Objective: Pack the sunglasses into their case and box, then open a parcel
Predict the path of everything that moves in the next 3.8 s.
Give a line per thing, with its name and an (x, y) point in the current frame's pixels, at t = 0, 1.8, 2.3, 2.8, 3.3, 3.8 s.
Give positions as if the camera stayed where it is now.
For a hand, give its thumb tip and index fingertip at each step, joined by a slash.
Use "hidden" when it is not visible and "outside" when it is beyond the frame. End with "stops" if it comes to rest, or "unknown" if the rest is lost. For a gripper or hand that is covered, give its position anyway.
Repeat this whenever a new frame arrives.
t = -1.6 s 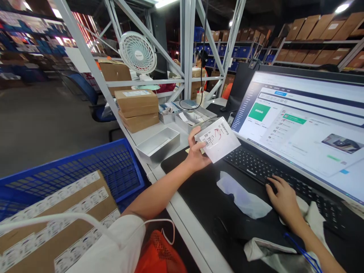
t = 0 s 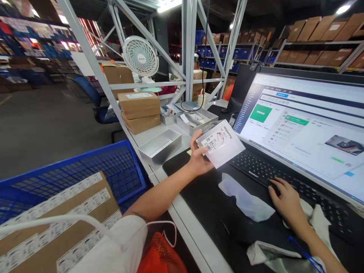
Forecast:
silver sunglasses box: (221, 144) hidden (208, 141) (213, 143) (216, 141) (214, 143)

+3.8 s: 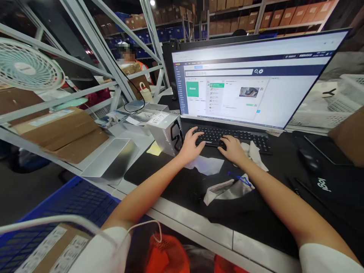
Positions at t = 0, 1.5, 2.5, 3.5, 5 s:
right hand: (219, 147)/(220, 140) (211, 142)/(213, 135) (214, 141)/(214, 135) (217, 139)/(219, 136) (219, 137)/(226, 129)

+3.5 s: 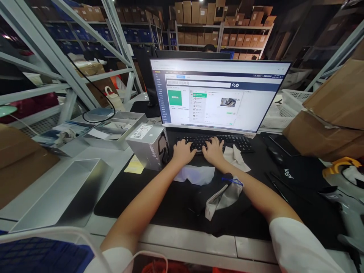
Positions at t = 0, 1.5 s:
right hand: (204, 146)/(205, 143) (205, 144)/(211, 136)

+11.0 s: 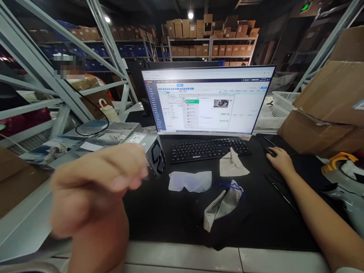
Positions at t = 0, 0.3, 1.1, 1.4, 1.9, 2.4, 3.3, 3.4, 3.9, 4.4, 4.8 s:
left hand: (65, 208)/(124, 187) (196, 159)/(196, 153) (191, 165)/(187, 153) (192, 165)/(188, 153) (192, 163)/(187, 154) (193, 163)/(190, 154) stops

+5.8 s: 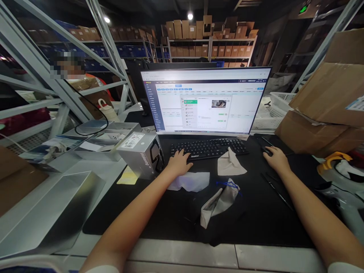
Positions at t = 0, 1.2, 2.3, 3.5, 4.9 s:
right hand: (264, 152)/(264, 148) (217, 151)/(214, 150) (199, 156)/(197, 152) (200, 157)/(199, 158) (198, 156)/(197, 150)

